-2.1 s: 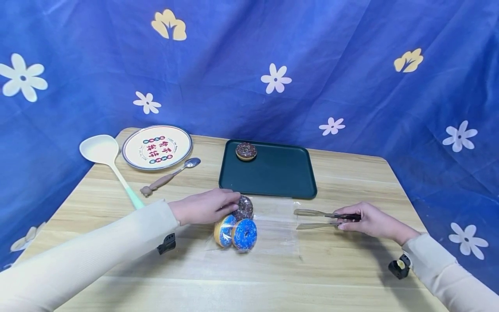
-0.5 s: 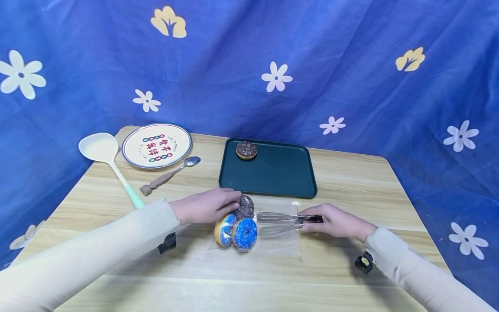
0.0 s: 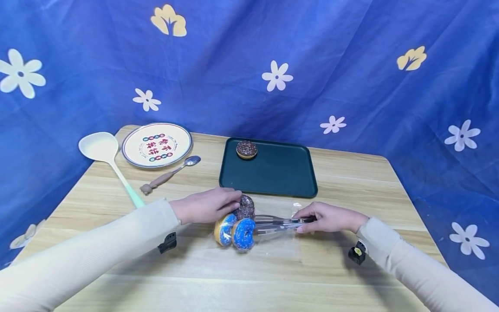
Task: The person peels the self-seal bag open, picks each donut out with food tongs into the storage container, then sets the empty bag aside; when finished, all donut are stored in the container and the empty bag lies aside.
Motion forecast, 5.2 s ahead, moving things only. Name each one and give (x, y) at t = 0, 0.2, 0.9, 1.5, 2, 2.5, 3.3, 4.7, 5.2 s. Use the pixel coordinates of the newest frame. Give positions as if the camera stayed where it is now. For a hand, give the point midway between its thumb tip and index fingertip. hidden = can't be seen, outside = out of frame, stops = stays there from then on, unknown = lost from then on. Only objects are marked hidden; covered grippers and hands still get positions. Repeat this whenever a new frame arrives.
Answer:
metal food tongs: (284, 223) (282, 224) (286, 224) (315, 221) (342, 218) (348, 196) (316, 172) (328, 178) (334, 207)
blue sprinkled donut: (244, 234) (243, 234) (246, 235) (275, 224) (301, 215) (309, 182) (284, 153) stops
right hand: (281, 232) (280, 232) (286, 231) (317, 231) (343, 226) (343, 206) (305, 179) (319, 187) (328, 213)

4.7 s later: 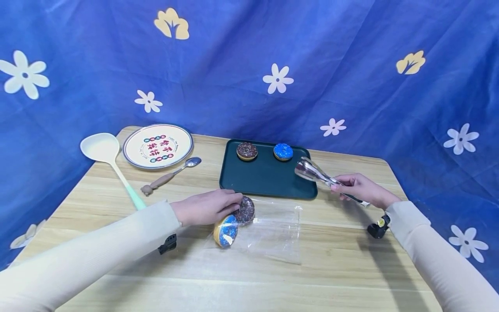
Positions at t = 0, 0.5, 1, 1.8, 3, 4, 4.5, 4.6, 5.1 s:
metal food tongs: (327, 180) (334, 209) (318, 219) (286, 214) (291, 209) (341, 187) (299, 177) (293, 176) (281, 178)
chocolate sprinkled donut: (245, 210) (245, 210) (245, 210) (245, 210) (250, 208) (301, 176) (265, 170) (259, 172) (247, 173)
right hand: (319, 189) (328, 215) (313, 223) (284, 219) (289, 210) (338, 194) (297, 183) (291, 182) (278, 183)

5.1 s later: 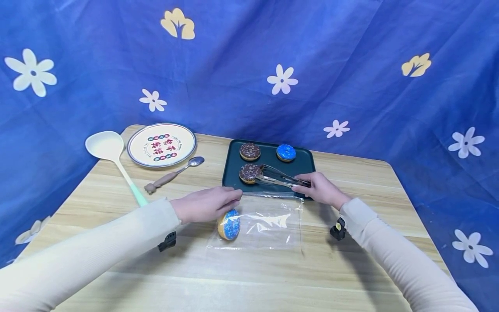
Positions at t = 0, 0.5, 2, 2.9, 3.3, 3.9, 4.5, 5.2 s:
metal food tongs: (284, 179) (283, 180) (331, 215) (301, 218) (283, 215) (270, 215) (269, 219) (278, 217)
light blue sprinkled donut: (228, 225) (228, 225) (228, 225) (228, 225) (228, 225) (228, 225) (230, 229) (239, 226)
right hand: (280, 184) (280, 184) (328, 219) (297, 219) (280, 217) (266, 219) (264, 222) (275, 223)

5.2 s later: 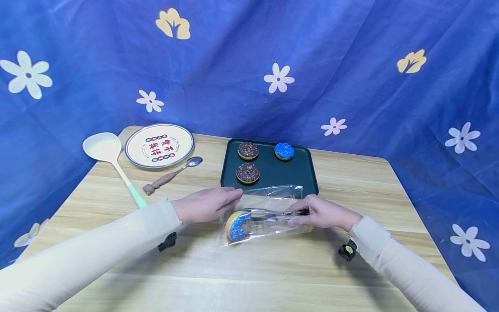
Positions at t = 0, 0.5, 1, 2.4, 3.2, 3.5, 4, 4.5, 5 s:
metal food tongs: (276, 216) (285, 213) (310, 208) (320, 187) (326, 188) (337, 181) (350, 180) (350, 182) (347, 184)
clear self-seal bag: (263, 217) (263, 216) (255, 217) (250, 222) (244, 229) (243, 230) (245, 228) (227, 225) (224, 224)
light blue sprinkled donut: (237, 225) (248, 218) (273, 209) (284, 175) stops
left hand: (224, 205) (221, 206) (216, 205) (213, 205) (213, 205) (232, 213) (232, 233) (213, 233) (212, 234)
right hand: (274, 221) (283, 218) (309, 217) (311, 196) (315, 195) (327, 190) (342, 189) (342, 192) (340, 193)

